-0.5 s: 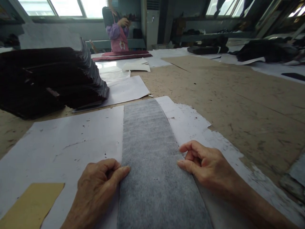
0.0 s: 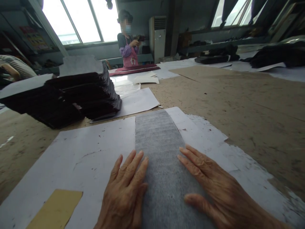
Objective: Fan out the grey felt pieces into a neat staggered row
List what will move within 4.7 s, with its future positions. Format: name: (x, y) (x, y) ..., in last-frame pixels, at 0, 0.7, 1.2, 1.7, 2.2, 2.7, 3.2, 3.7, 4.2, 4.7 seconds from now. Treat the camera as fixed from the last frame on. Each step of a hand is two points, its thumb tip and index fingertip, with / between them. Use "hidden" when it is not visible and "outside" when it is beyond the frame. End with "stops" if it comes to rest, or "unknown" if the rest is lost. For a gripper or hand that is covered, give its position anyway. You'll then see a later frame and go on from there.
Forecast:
grey felt piece: (167, 192) (174, 199) (179, 201) (176, 198) (178, 207) (178, 206) (176, 206) (176, 204) (176, 205) (177, 215)
left hand: (141, 183)/(147, 159) (168, 211)/(159, 163) (169, 212)/(159, 163) (169, 210)/(158, 161) (148, 174)/(149, 155) (145, 168)/(134, 172) (140, 165)/(132, 173) (140, 165)/(132, 173) (140, 165)/(133, 169) (169, 205)/(165, 164)
right hand: (189, 192)/(180, 160) (187, 175)/(182, 159) (174, 163)/(173, 150) (184, 171)/(187, 173) (187, 172)/(193, 175) (187, 172)/(196, 174) (189, 165)/(202, 177) (188, 164)/(200, 175) (188, 165)/(193, 160) (173, 195)/(167, 158)

